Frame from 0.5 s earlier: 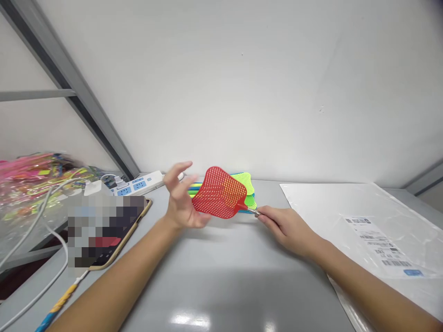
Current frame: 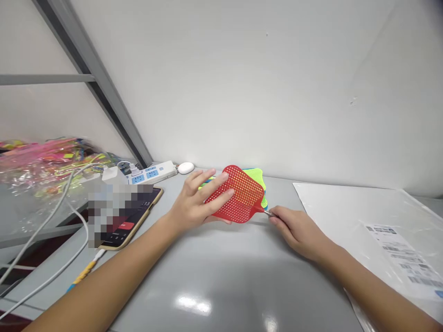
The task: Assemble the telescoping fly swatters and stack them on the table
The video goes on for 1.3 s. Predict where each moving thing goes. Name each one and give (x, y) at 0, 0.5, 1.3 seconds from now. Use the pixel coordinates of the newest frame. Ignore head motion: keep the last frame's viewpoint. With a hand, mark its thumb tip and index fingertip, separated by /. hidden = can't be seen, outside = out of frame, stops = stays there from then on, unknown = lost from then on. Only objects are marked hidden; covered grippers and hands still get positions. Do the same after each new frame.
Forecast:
red fly swatter: (248, 201) (240, 216) (243, 214)
left hand: (228, 220)/(231, 194) (237, 232)/(238, 205) (209, 186)/(212, 171)
right hand: (272, 217)/(272, 224) (264, 225)/(260, 226) (265, 229)/(268, 238)

